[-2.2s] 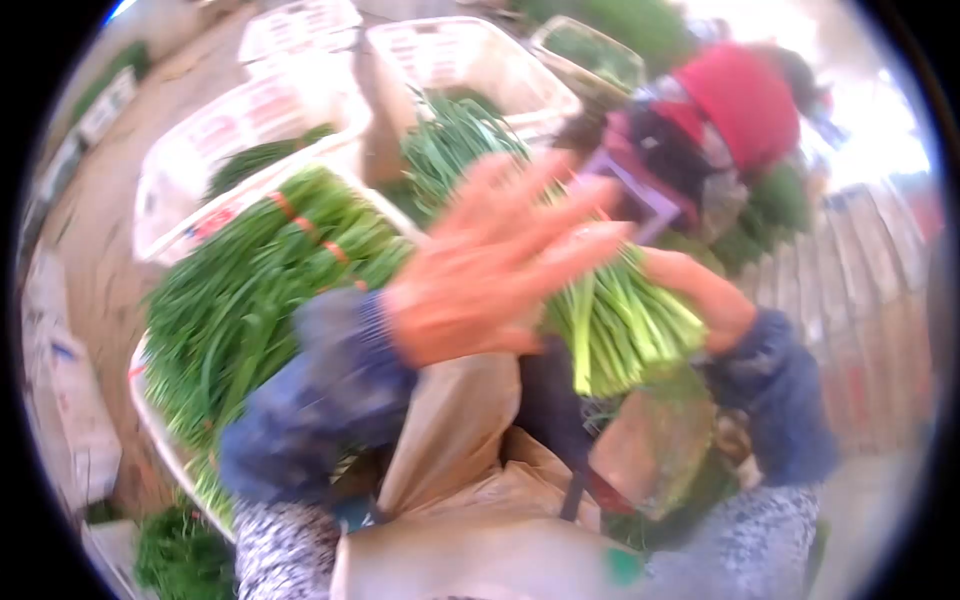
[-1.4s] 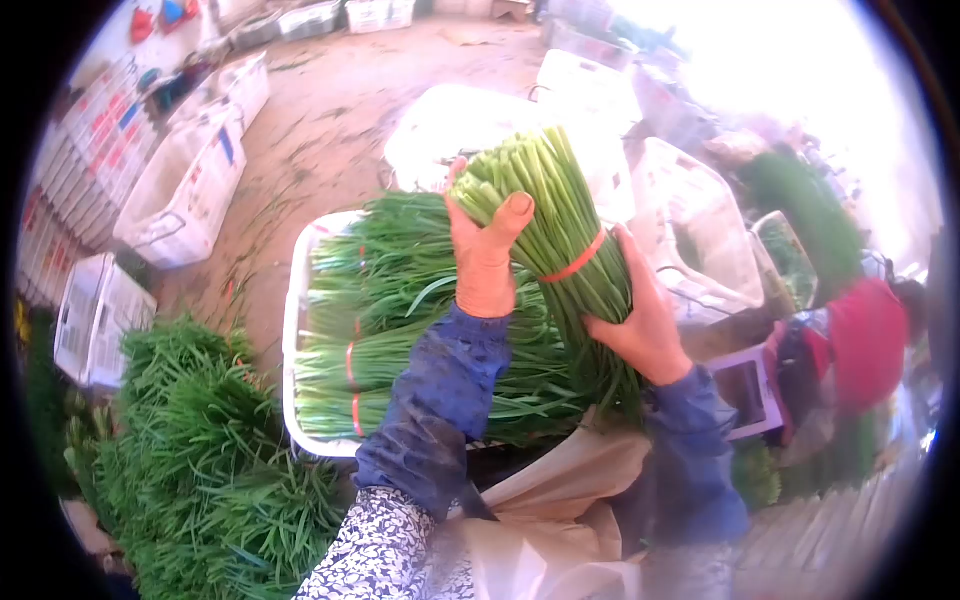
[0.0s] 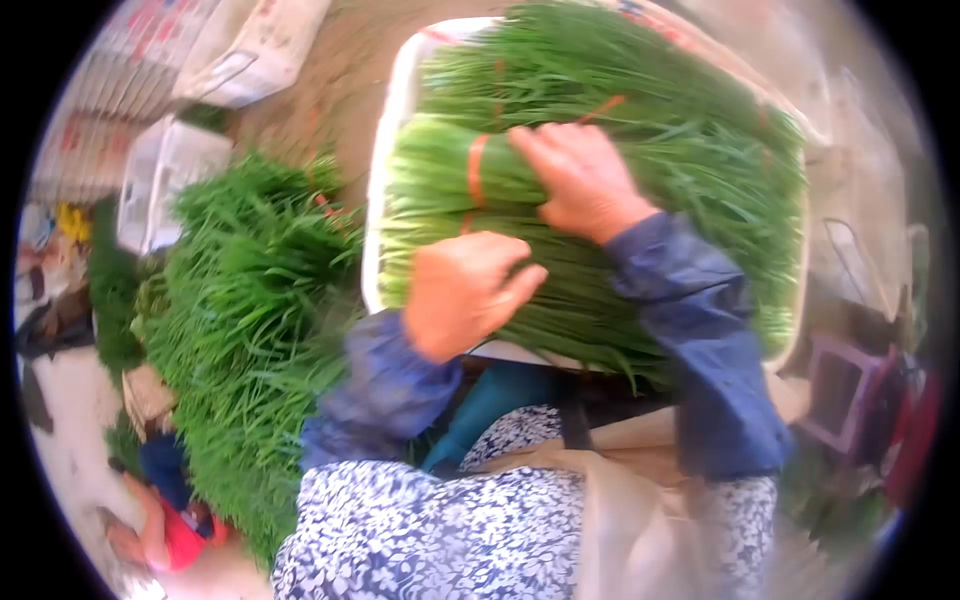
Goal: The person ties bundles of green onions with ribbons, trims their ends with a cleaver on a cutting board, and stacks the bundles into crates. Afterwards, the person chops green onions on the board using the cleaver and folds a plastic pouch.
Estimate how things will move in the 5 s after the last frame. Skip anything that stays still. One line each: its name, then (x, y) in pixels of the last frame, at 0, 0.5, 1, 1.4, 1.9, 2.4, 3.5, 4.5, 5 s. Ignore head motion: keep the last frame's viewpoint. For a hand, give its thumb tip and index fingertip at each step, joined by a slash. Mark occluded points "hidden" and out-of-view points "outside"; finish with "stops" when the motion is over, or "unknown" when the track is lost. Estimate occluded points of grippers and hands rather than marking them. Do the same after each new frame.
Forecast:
ribbon-tied green onion bundle: (547, 172) (572, 213) (598, 225) (595, 154) stops
loose green onion leaf: hidden hidden hidden hidden (739, 216) (729, 207) (359, 72) hidden hidden
left hand: (525, 260)/(515, 223) (531, 153)/(500, 130) (652, 222)/(653, 133) (646, 219)/(648, 129) (650, 190)/(655, 158) (594, 175)/(594, 156) (379, 102)/(400, 104) (673, 207)/(674, 203) (656, 212)/(664, 209)
right hand: (551, 189)/(520, 130) (615, 211)/(650, 140) (642, 199)/(663, 132) (784, 243)/(787, 228) (792, 247)/(795, 239) (816, 254)/(820, 240) (710, 227)/(710, 225) (717, 244)/(713, 244) (677, 206)/(685, 205)

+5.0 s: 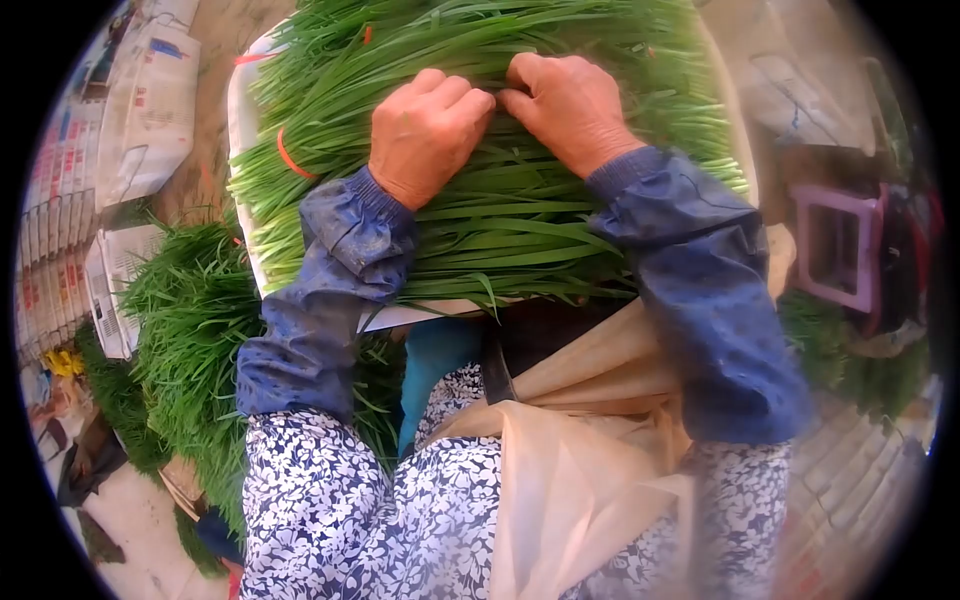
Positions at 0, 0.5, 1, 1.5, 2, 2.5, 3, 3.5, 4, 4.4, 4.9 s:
ribbon-tied green onion bundle: hidden hidden hidden hidden (701, 122) (703, 119) (883, 284) (893, 218) (886, 348) (689, 398) outside
left hand: (480, 111)/(483, 103) (499, 120)/(506, 108) (493, 136)/(502, 128) (497, 74)/(497, 4) (560, 93)/(550, 9) (574, 104)/(564, 21) (840, 254)/(908, 239) unknown
right hand: (508, 93)/(522, 87) (798, 113)/(810, 96) (562, 118)/(569, 111) (799, 100)/(791, 91) (736, 185)/(750, 172) (699, 178)/(716, 151) (881, 305)/(873, 291) unknown

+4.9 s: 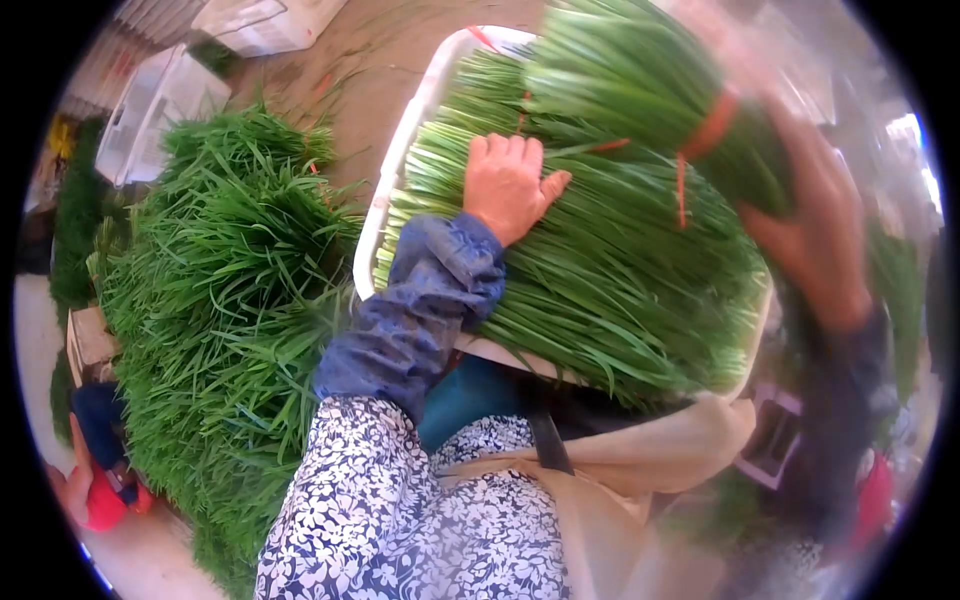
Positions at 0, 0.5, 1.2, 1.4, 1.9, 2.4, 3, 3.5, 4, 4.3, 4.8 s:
ribbon-tied green onion bundle: (705, 120) (614, 108) (581, 110) (575, 116) (584, 71) (595, 95) (593, 131) stops
left hand: (562, 175)/(530, 151) (584, 121)/(575, 112) (411, 27)/(430, 21) (400, 22)/(408, 16) (359, 49)/(360, 44) (430, 2)/outside (467, 60)/(458, 54) (487, 112)/(482, 102) (479, 105)/(479, 98) (466, 66)/(448, 15) (471, 99)/(467, 49)
right hand: (750, 196)/(760, 99) (573, 126)/(564, 95) (571, 122)/(572, 67) (541, 141)/(529, 84) (575, 64)/(562, 49) (565, 105)/(568, 47) (583, 136)/(602, 95) stops

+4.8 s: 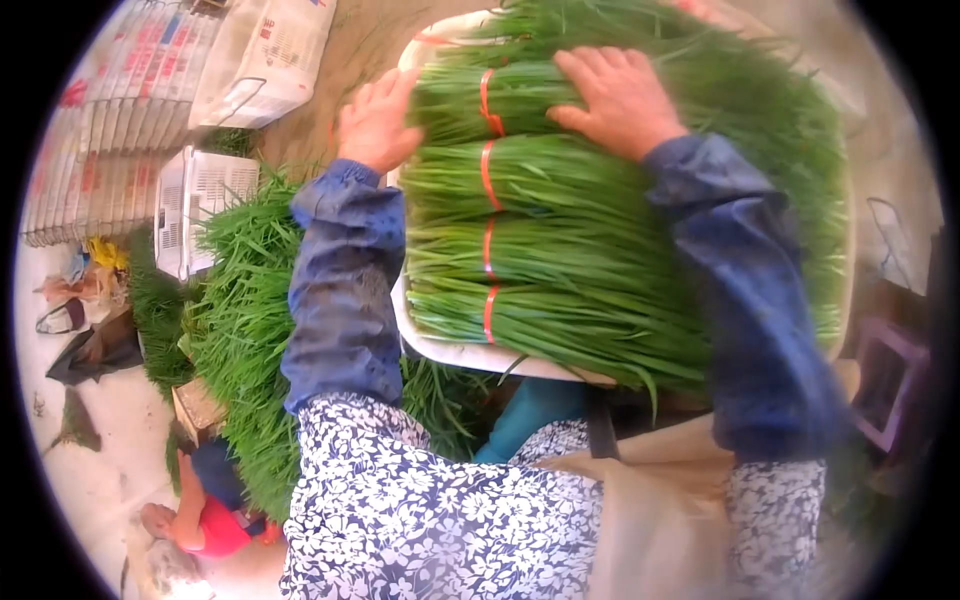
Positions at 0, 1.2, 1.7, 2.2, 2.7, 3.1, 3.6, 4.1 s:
ribbon-tied green onion bundle: hidden (805, 256) (796, 212) (875, 333) hidden hidden hidden (835, 564)
left hand: (435, 111)/(410, 64) (414, 55)/(411, 44) (457, 66)/(447, 54) (681, 78)/(639, 16) unknown
right hand: (558, 108)/(564, 54) (850, 274)/(858, 272) (765, 255)/(775, 248) (843, 324)/(850, 308) unknown

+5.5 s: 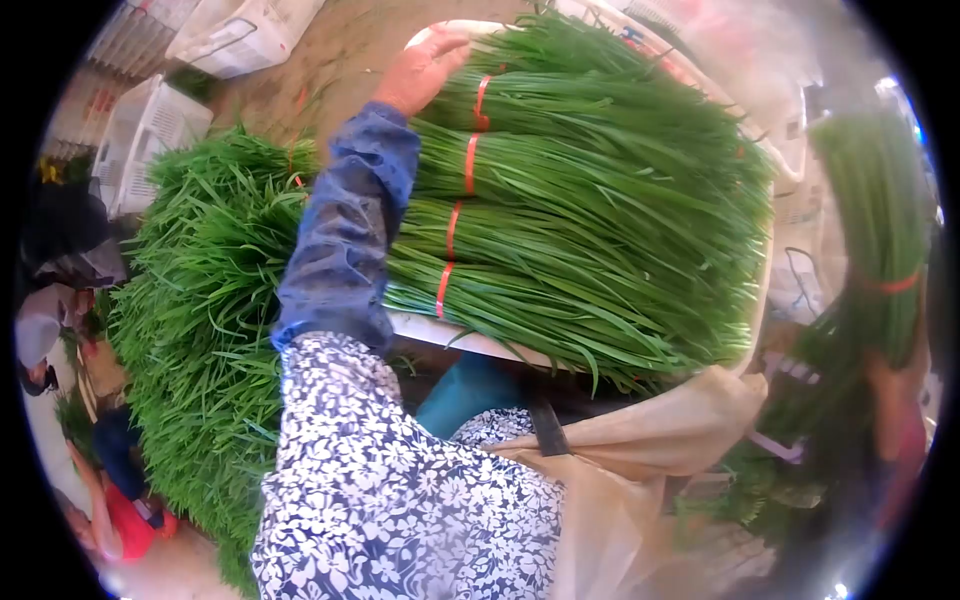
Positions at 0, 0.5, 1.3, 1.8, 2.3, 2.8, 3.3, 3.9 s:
ribbon-tied green onion bundle: (555, 108) (567, 115) (564, 114) (650, 139) (590, 325) stops
ribbon-tied green onion bundle: (878, 300) (812, 296) (814, 336) (885, 369) (694, 40) (545, 103) (592, 121) (594, 124)
left hand: (470, 59)/(465, 41) (492, 123)/(511, 81) (489, 97)/(514, 39) (607, 143)/(622, 113) (540, 223)/(544, 147) (509, 75)/(499, 52) (523, 93)/(499, 78) (599, 119)/(597, 70)
right hand: (863, 339)/(909, 260) (820, 342)/(867, 261) (820, 367)/(864, 307) unknown

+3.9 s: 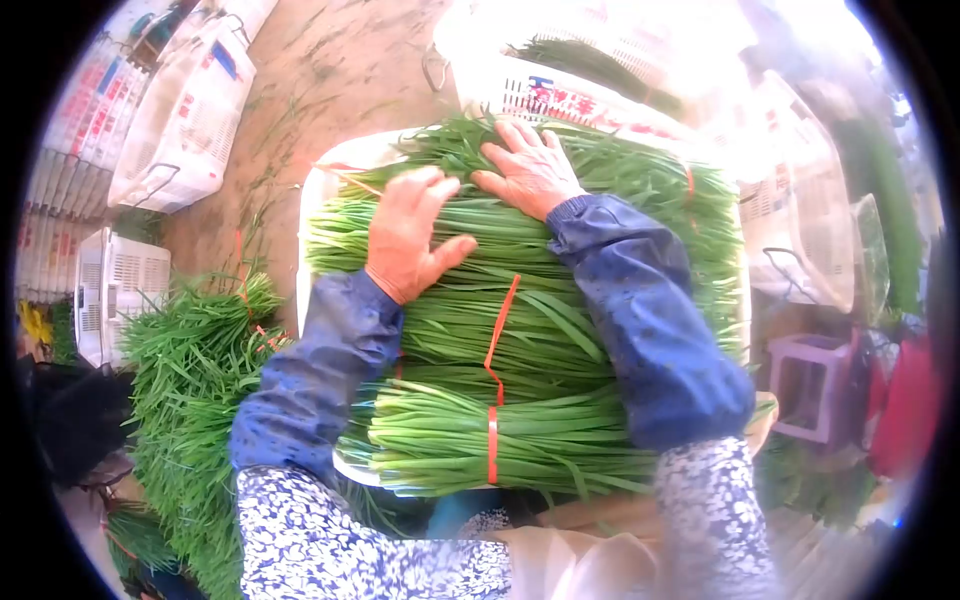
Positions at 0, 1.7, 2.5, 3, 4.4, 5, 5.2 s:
ribbon-tied green onion bundle: (525, 442) (525, 442) (869, 347) (743, 386) hidden hidden hidden
wooden cutting board: hidden hidden hidden (681, 543) (681, 543) (671, 572) (679, 566)
left hand: (483, 232)/(465, 169) (550, 216)/(546, 154) (377, 309)/(363, 243) (522, 438)/(554, 388) (577, 372)/(611, 334) (565, 382)/(603, 363) (605, 420)/(620, 398)
right hand: (479, 176)/(485, 143) (594, 242)/(596, 185) (855, 407)/(919, 385) (757, 381)/(782, 368) (686, 570)/(696, 567) (640, 572)/(634, 554) (652, 553)/(639, 541)

